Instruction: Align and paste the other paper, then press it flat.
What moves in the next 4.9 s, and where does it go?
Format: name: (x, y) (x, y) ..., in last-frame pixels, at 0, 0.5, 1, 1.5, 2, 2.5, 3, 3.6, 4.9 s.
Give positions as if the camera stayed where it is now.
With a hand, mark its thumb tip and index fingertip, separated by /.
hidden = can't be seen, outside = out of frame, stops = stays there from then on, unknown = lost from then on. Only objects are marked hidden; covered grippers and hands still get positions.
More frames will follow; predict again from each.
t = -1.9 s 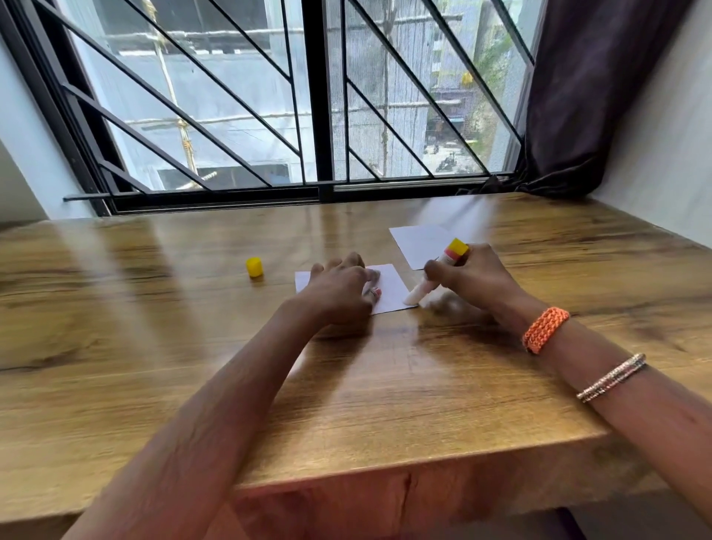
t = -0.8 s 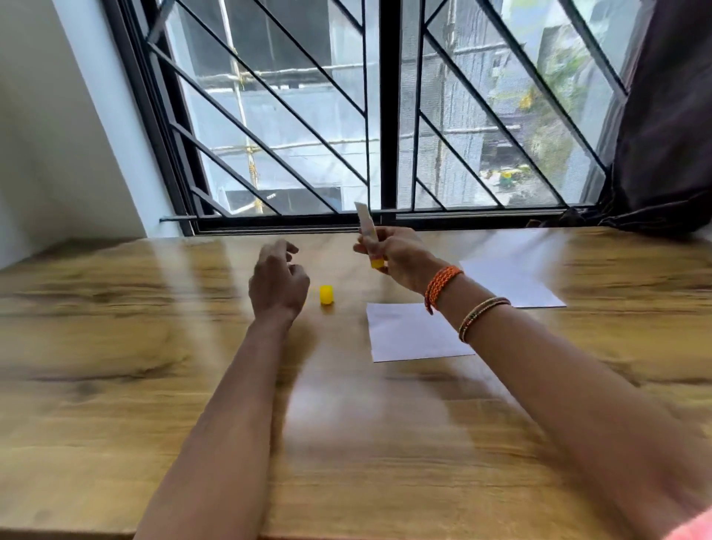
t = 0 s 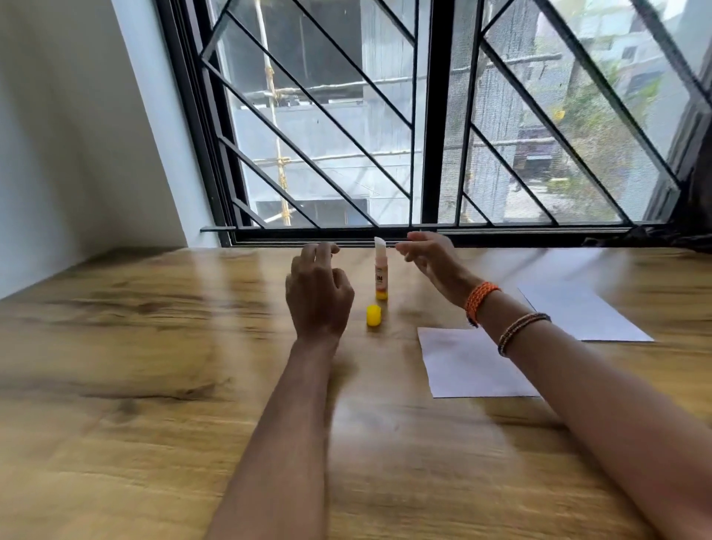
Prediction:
white paper sheet: (583, 314) (583, 314) (599, 315) (618, 288) (519, 314) (517, 344) (509, 362) (503, 365) (496, 363)
left hand: (326, 272)/(333, 251) (528, 306)/(538, 273) (516, 288)/(526, 270) (539, 241)/(531, 252) (431, 283)/(427, 293) (400, 316)/(409, 323) (393, 327)/(406, 327) (397, 324)/(406, 322) (399, 324)/(411, 326)
right hand: (402, 255)/(400, 258) (598, 279)/(591, 278) (574, 280)/(573, 283) (539, 224)/(542, 222) (534, 296)/(540, 299) (546, 333)/(555, 329) (545, 347)/(551, 335) (543, 346)/(553, 332) (540, 354)/(550, 346)

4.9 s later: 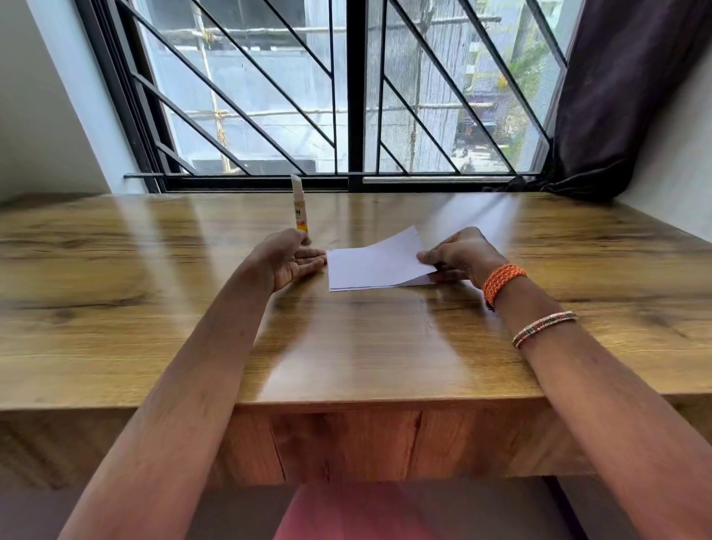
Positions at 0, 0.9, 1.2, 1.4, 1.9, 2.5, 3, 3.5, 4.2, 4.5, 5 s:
left hand: (308, 242)/(316, 242) (310, 249)/(319, 240) (341, 267)/(341, 245) (346, 278)/(344, 252) (347, 277)/(345, 257) (347, 278)/(345, 258) (346, 280)/(345, 261) (336, 285)/(337, 254) (346, 279)/(335, 248) stops
right hand: (415, 261)/(426, 257) (413, 261)/(426, 260) (414, 261)/(426, 259) (416, 263)/(425, 259) (414, 263)/(430, 262) (415, 264)/(433, 271) (413, 265)/(432, 263) (324, 269)/(330, 255) (389, 256)/(398, 242) (394, 258)/(413, 239) (402, 276)/(417, 252)

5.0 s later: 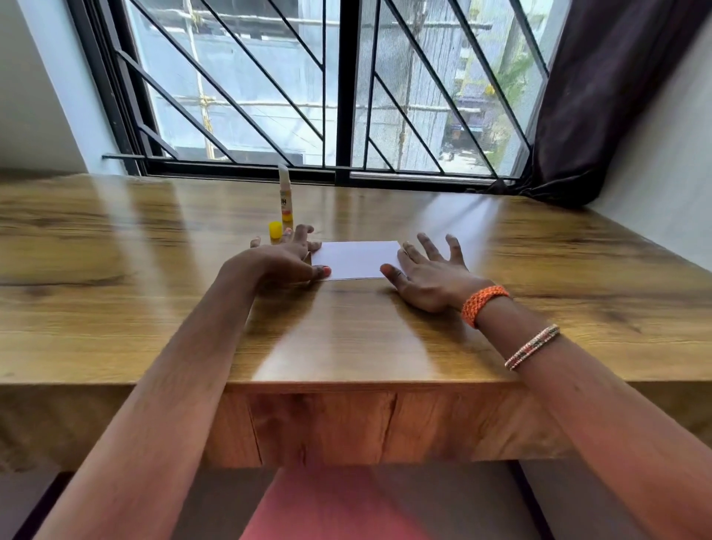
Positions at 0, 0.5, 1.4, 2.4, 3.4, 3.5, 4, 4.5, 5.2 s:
left hand: (329, 271)/(320, 240) (330, 271)/(321, 240) (329, 271)/(320, 238) (328, 271)/(321, 239) (330, 280)/(305, 228) (330, 281)/(303, 235) (330, 281)/(303, 228) (329, 279)/(303, 230) (315, 236)/(314, 237)
right hand: (383, 267)/(399, 246) (386, 277)/(390, 263) (405, 271)/(393, 264) (409, 273)/(406, 265) (327, 252)/(308, 257) (327, 247)/(309, 249) (318, 240)/(313, 237) (378, 246)/(370, 232) (395, 220)/(386, 214)

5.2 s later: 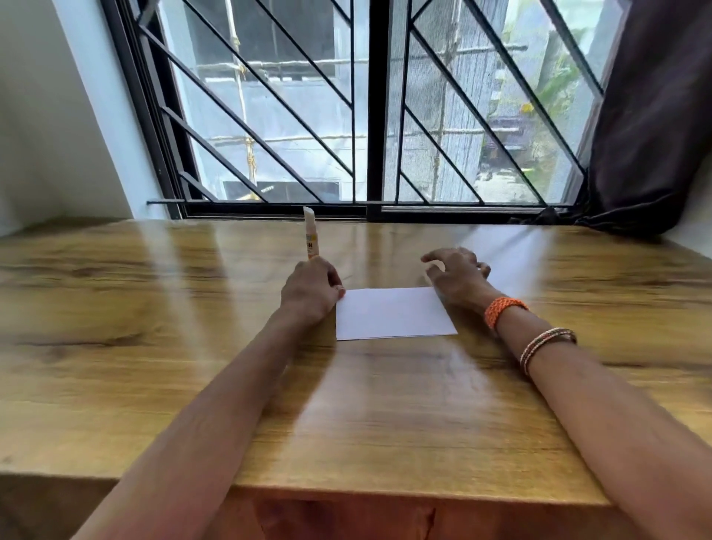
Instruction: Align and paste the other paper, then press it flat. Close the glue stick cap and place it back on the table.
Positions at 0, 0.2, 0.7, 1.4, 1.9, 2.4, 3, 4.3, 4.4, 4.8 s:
glue stick: (311, 236) (311, 236) (311, 236) (311, 236) (311, 236) (311, 236) (311, 236) (318, 228) (327, 214) (337, 210)
white paper sheet: (393, 312) (393, 312) (392, 310) (371, 282) (377, 242) (373, 231) (473, 293) (501, 309) stops
left hand: (341, 284)/(340, 284) (338, 281)/(336, 282) (339, 269)/(336, 274) (321, 245)/(313, 205) (343, 246)/(338, 235) (339, 249)/(336, 250) (436, 278)/(429, 253) (321, 218)/(314, 228) (327, 204)/(324, 213) (336, 201)/(341, 215)
right hand: (430, 263)/(420, 255) (435, 262)/(424, 261) (413, 264)/(402, 261) (371, 253)/(381, 262) (417, 214)/(421, 228) (397, 245)/(400, 238) (511, 277)/(527, 249) (364, 240)/(355, 232) (369, 229)/(359, 230) (360, 211)/(368, 219)

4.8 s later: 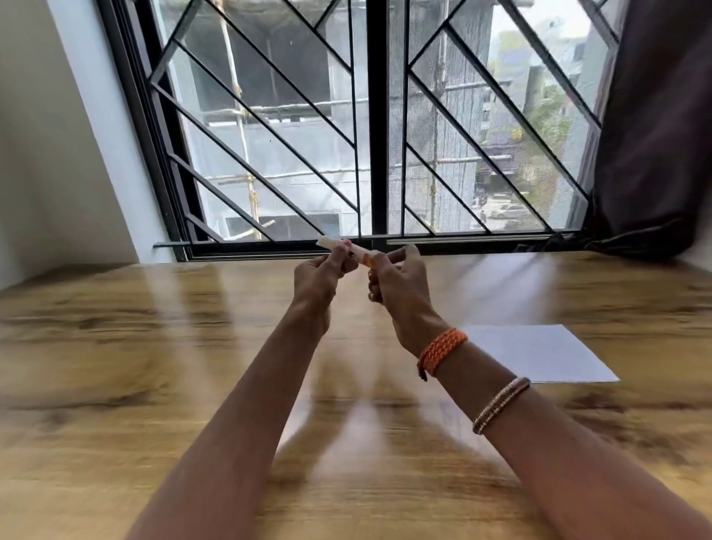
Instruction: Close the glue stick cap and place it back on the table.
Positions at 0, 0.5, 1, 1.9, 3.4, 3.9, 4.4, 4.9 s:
glue stick: (349, 251) (358, 239) (352, 245) (358, 253) (358, 258) stops
left hand: (347, 241)/(353, 256) (355, 239)/(371, 245) (348, 233)/(362, 242) (358, 241)/(364, 259) (360, 238)/(369, 260) (363, 247)/(372, 257) (359, 244)/(376, 255) (355, 244)/(372, 261)
right hand: (373, 252)/(382, 259) (373, 239)/(393, 249) (374, 266)/(375, 254) (358, 254)/(367, 253) (364, 268)/(366, 262) (369, 254)/(377, 263) (376, 257)/(378, 263) (367, 269)/(373, 269)

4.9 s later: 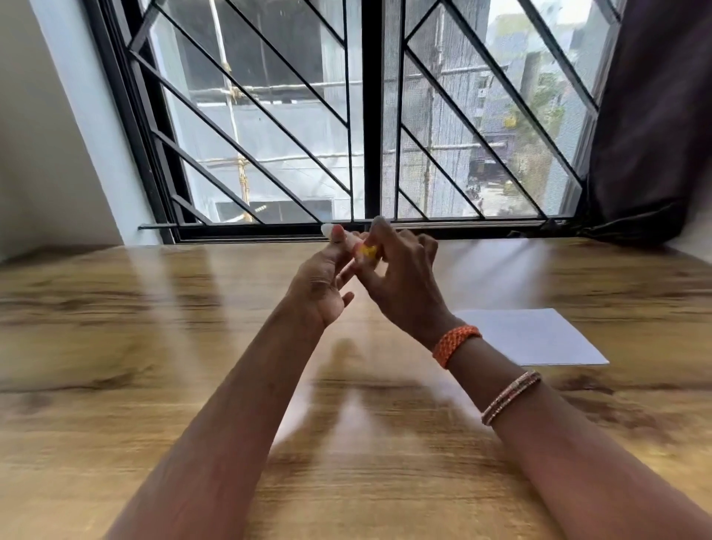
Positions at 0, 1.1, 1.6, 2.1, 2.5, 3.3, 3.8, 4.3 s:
glue stick: (352, 242) (348, 237) (355, 241) (356, 244) (353, 242) (309, 259) (284, 273) (347, 272)
yellow glue stick cap: hidden hidden hidden hidden hidden (301, 302) (298, 299) (373, 269)
left hand: (347, 224)/(364, 242) (347, 222)/(359, 243) (351, 225)/(363, 245) (352, 228)/(361, 250) (352, 231)/(361, 248) (315, 237)/(317, 261) (298, 269)/(286, 270) (348, 276)/(356, 271)
right hand: (359, 250)/(365, 250) (366, 255)/(358, 242) (359, 250)/(358, 237) (349, 245)/(364, 243) (351, 247)/(369, 244) (334, 300)/(340, 277) (296, 305)/(304, 296) (360, 272)/(369, 273)

